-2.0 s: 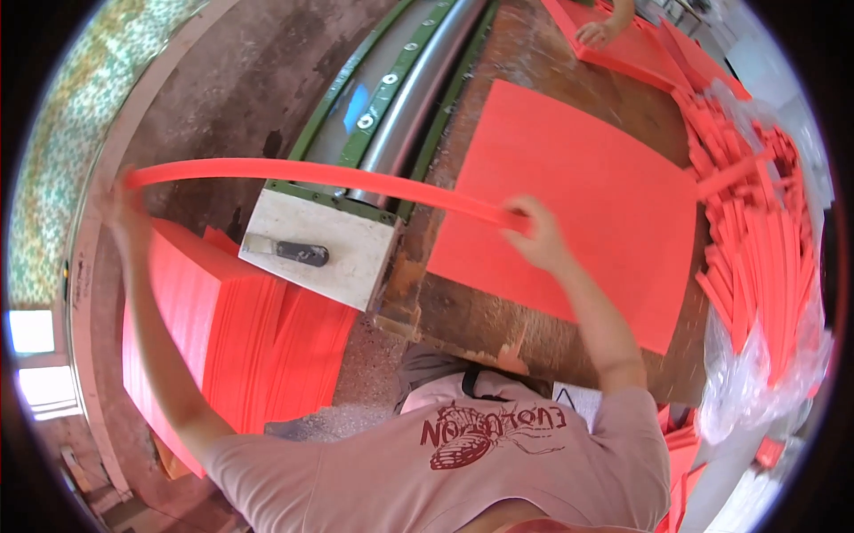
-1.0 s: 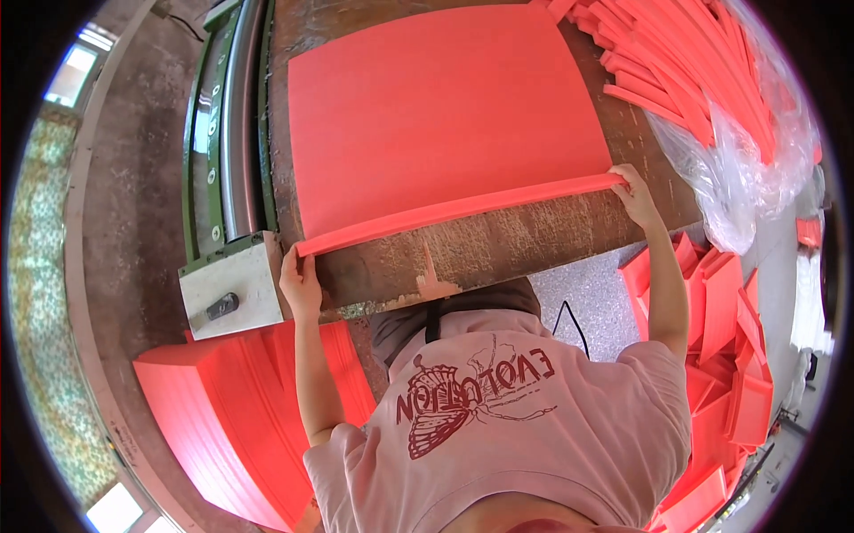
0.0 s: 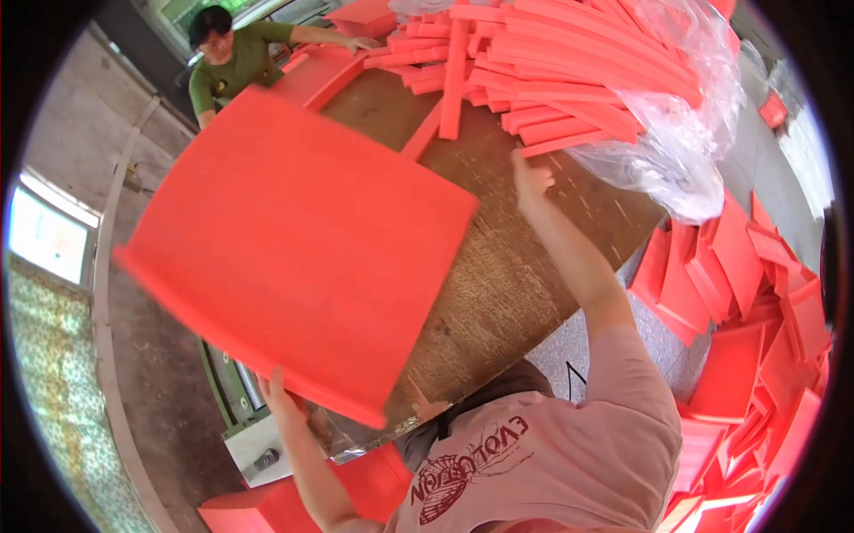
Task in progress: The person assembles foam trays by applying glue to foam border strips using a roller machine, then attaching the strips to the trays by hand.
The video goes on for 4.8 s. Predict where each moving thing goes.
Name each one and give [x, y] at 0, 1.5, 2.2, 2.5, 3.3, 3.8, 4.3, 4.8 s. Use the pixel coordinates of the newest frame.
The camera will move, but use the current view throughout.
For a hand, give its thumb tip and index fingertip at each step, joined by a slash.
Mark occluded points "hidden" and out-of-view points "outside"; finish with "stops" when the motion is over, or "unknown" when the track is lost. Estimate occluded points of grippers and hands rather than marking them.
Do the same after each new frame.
red foam tray sheet: [304, 240] [380, 227] [380, 227] [380, 227] [391, 232] [377, 247] [214, 249] [160, 309]
red foam border strip: [240, 349] [286, 299] [286, 299] [286, 299] [296, 298] [288, 317] [223, 266] [133, 171]
red foam border strip: hidden [287, 329] [440, 297] [469, 289] [462, 306] [455, 320] [243, 342] hidden
red foam border strip: [423, 133] [423, 133] [423, 133] [423, 133] [423, 133] [423, 133] [423, 133] [386, 239]
left hand: [281, 361]/[267, 344] [222, 407]/[221, 388] [306, 420]/[290, 410] [357, 389]/[350, 377] [354, 371]/[324, 365] [362, 388]/[323, 385] [320, 373]/[299, 359] [153, 449]/[146, 443]
right hand: [506, 151]/[527, 164] [304, 290]/[292, 292] [505, 236]/[495, 218] [545, 240]/[540, 228] [393, 398]/[359, 357] [375, 313]/[355, 301] [116, 216]/[122, 209] [403, 248]/[399, 214]

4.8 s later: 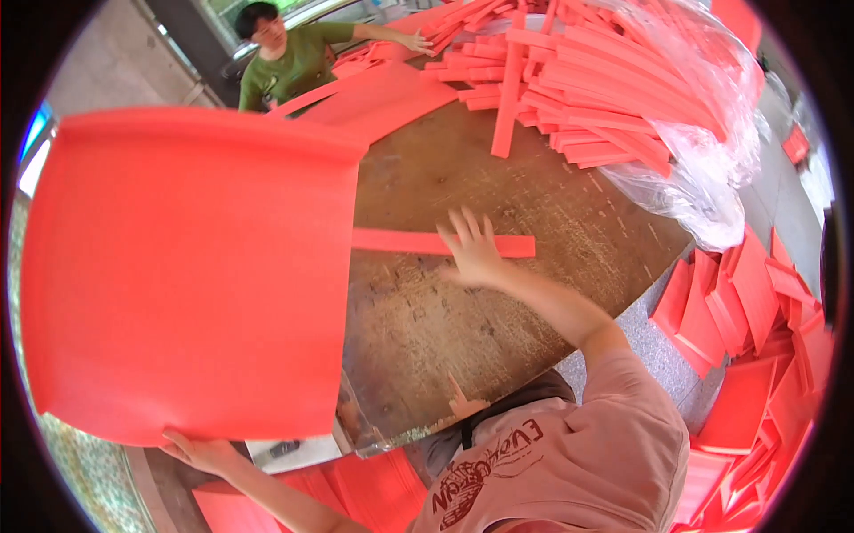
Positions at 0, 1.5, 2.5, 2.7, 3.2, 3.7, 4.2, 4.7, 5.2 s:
red foam tray sheet: [198, 280] [415, 261] [415, 261] [415, 261] [415, 261] [427, 270] [425, 269] [427, 269] [442, 298]
red foam border strip: [207, 127] [498, 199] [498, 199] [498, 199] [498, 199] [507, 215] [506, 212] [509, 219] [529, 238]
red foam border strip: [33, 266] [363, 154] [363, 154] [363, 154] [363, 154] [353, 163] [360, 159] [359, 164] [367, 184]
red foam border strip: [427, 243] [265, 366] [469, 345] [484, 344] [471, 359] [474, 360] [478, 356] [475, 351] [496, 398]
left hand: [162, 426]/[154, 420] [204, 422]/[205, 402] [347, 419]/[336, 406] [377, 411]/[368, 400] [376, 415]/[368, 404] [403, 399]/[388, 382] [378, 403]/[365, 386] [372, 400]/[360, 383] [347, 424]/[358, 413]
right hand: [446, 251]/[445, 218] [330, 324]/[311, 330] [564, 289]/[558, 275] [579, 296]/[572, 283] [565, 311]/[559, 296] [506, 353]/[512, 302] [559, 310]/[568, 273] [554, 305]/[567, 266] [568, 288]/[558, 282]

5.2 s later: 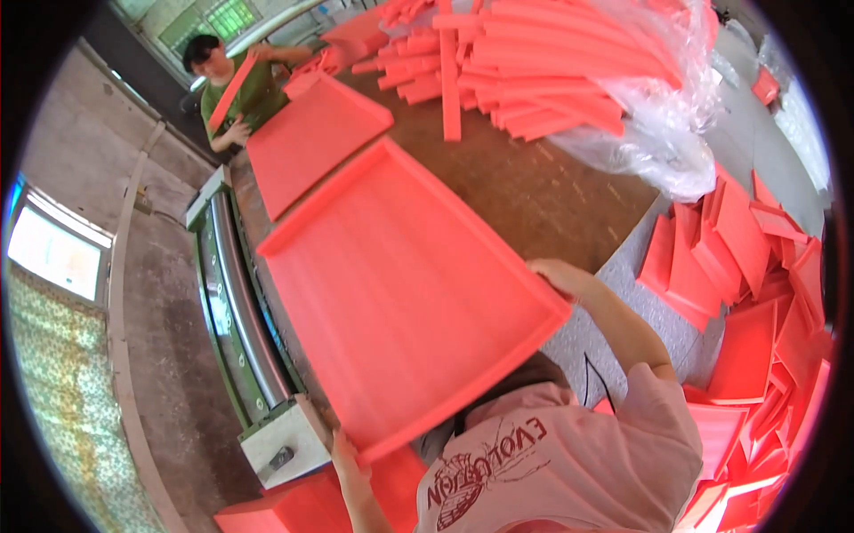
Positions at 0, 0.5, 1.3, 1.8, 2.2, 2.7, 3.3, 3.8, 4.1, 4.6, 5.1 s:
red foam tray sheet: [407, 293] [751, 231] [611, 335] stops
red foam border strip: [478, 220] [737, 146] hidden hidden hidden hidden hidden hidden hidden hidden hidden
red foam border strip: [320, 196] [690, 256] hidden hidden hidden hidden hidden hidden hidden hidden hidden
red foam border strip: [474, 384] [769, 320] hidden hidden hidden hidden hidden hidden hidden hidden hidden
red foam border strip: [450, 77] [450, 77] [434, 49] [375, 17] [272, 371] [293, 346] [202, 445] [428, 343] [451, 336] [455, 329] [476, 313]
red foam tray sheet: hidden hidden hidden [395, 235] [399, 257] [399, 257] [399, 257] [399, 257] [399, 257] [399, 257] [414, 249]
left hand: [334, 429]/[345, 416] [313, 394]/[287, 380] [203, 476]/[183, 463] [471, 292]/[479, 266] [211, 421]/[200, 396] [252, 386]/[252, 368] outside/[156, 532] [344, 416]/[332, 408] [359, 406]/[351, 398] [354, 412]/[346, 404] [363, 392]/[352, 380]
right hand: [523, 264]/[515, 259] [708, 344]/[716, 338] [434, 117]/[428, 105] [515, 133]/[535, 110] [482, 251]/[474, 235] [459, 231]/[438, 231] [275, 385]/[262, 380] [593, 216]/[580, 207] [590, 222]/[581, 212] [577, 230]/[567, 218] [500, 296]/[486, 255]

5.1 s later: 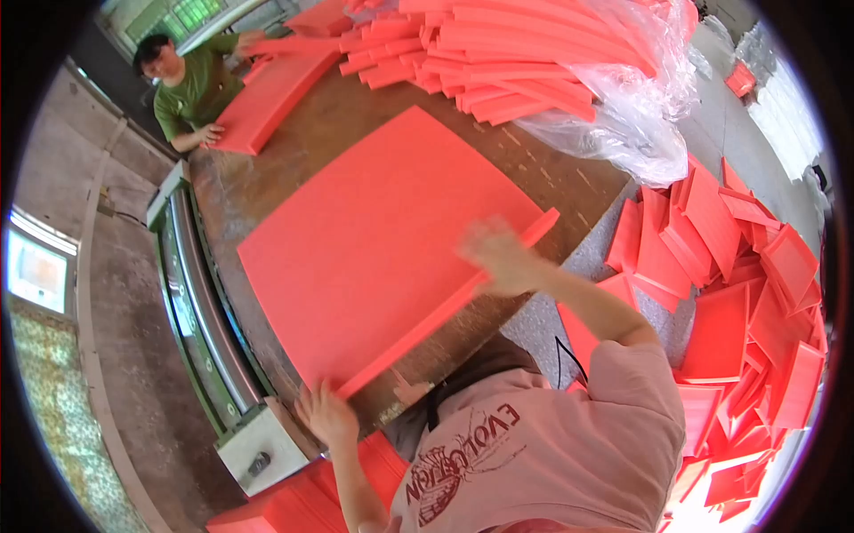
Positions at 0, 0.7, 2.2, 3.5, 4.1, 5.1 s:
red foam border strip: [447, 306] [278, 316] [251, 308] [251, 308] [251, 308] [286, 332]
red foam tray sheet: [380, 240] [347, 221] [337, 241] [337, 241] [337, 241] [360, 252]
red foam border strip: hidden hidden [245, 294] [394, 317] [386, 328] [462, 303]
left hand: [335, 391]/[322, 378] [298, 344]/[293, 332] [225, 384]/[217, 367] [309, 385]/[302, 374] [312, 379]/[285, 370] [356, 428]/[323, 423]
right hand: [470, 287]/[455, 245] [557, 116]/[572, 101] [252, 257]/[245, 243] [496, 248]/[488, 237] [450, 291]/[433, 259] [304, 357]/[297, 356]

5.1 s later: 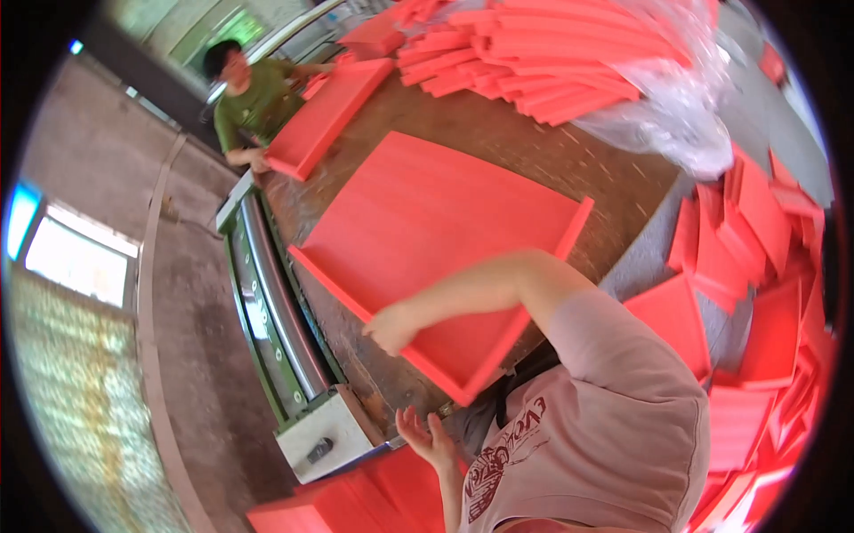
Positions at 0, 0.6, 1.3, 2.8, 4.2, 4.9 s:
red foam border strip: [367, 320] [422, 258] [501, 171] stops
red foam tray sheet: [440, 247] [332, 157] [436, 235] [436, 233] [436, 233] [431, 241]
red foam border strip: [536, 296] [110, 132] [358, 158] stops
red foam border strip: hidden hidden [436, 124] [212, 374] [508, 304] [492, 316]
left hand: [429, 414]/[396, 408] [313, 336]/[298, 330] [372, 322]/[343, 312] [136, 408]/[113, 385] [427, 355]/[409, 336] [400, 369]/[390, 356]
right hand: [384, 343]/[376, 342] outside [456, 133]/[441, 109] [316, 365]/[312, 355] [495, 341]/[468, 299] [562, 249]/[573, 227]

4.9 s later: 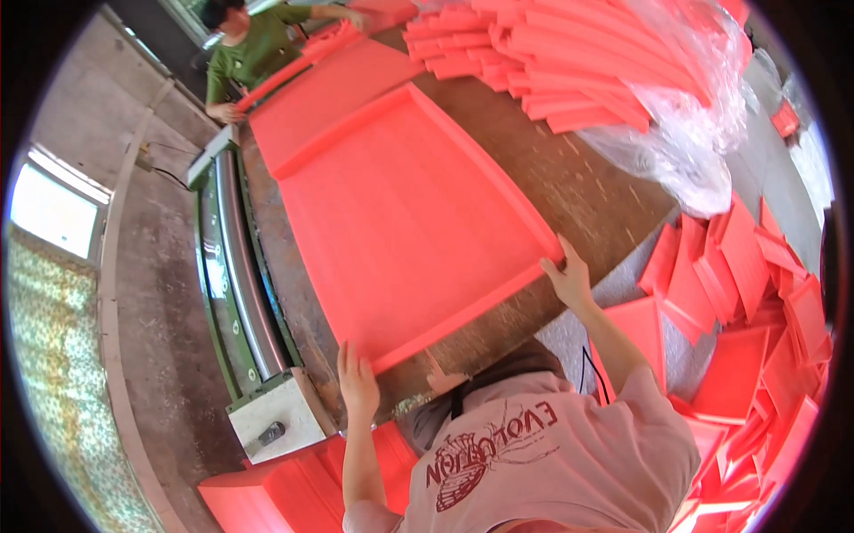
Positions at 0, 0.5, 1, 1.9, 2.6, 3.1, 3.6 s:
red foam border strip: [491, 171] [641, 38] hidden hidden hidden hidden hidden
red foam tray sheet: [407, 227] [632, 189] hidden hidden hidden hidden hidden
red foam border strip: [460, 317] [736, 228] hidden hidden hidden hidden hidden
red foam border strip: hidden hidden hidden [633, 86] [455, 2] [322, 302] [310, 302]
left hand: [358, 359]/[350, 343] [426, 318]/[426, 290] [247, 425]/[231, 426] [198, 467]/[173, 463] [485, 286]/[495, 260] [205, 362]/[199, 356] [234, 367]/[232, 349]
right hand: [542, 259]/[557, 238] [713, 343]/[713, 328] [573, 132]/[582, 110] [590, 95]/[586, 73] [569, 145]/[609, 149] [514, 222]/[510, 201] [448, 234]/[423, 234]

